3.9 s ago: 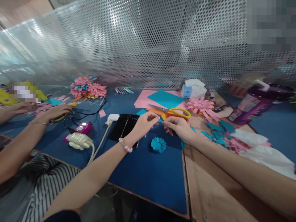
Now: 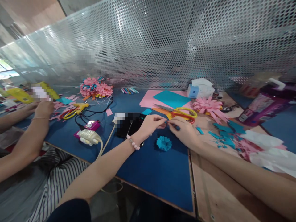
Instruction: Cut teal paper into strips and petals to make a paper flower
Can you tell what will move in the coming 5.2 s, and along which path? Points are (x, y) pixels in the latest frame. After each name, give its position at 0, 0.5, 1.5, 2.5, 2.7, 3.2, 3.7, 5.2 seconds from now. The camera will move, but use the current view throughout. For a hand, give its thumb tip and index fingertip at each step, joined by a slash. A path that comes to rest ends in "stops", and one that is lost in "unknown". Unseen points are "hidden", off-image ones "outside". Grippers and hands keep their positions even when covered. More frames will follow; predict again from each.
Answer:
right hand: (170, 124)/(166, 124) (170, 124)/(167, 124) (172, 121)/(171, 122) (171, 121)/(171, 120) (172, 119)/(171, 118) (170, 120)/(171, 121) (170, 120)/(170, 121) (170, 120)/(169, 122)

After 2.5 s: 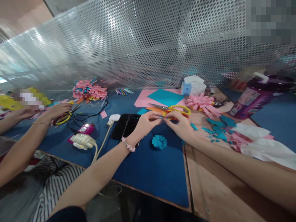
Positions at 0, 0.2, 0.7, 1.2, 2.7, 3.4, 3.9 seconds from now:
left hand: (162, 120)/(163, 115) (162, 119)/(162, 115) (162, 119)/(162, 115) (162, 119)/(162, 114) (162, 119)/(162, 119) (162, 116)/(163, 122) (162, 119)/(164, 121)

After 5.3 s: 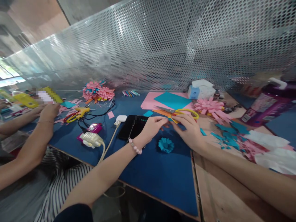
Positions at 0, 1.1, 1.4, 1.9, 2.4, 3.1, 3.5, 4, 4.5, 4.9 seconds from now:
left hand: (169, 119)/(172, 121) (172, 123)/(172, 128) (171, 122)/(174, 125) (170, 120)/(173, 123) (170, 121)/(173, 123) (171, 121)/(172, 124) (171, 121)/(171, 125) (171, 123)/(173, 126) (171, 124)/(172, 127) (171, 126)/(174, 126)

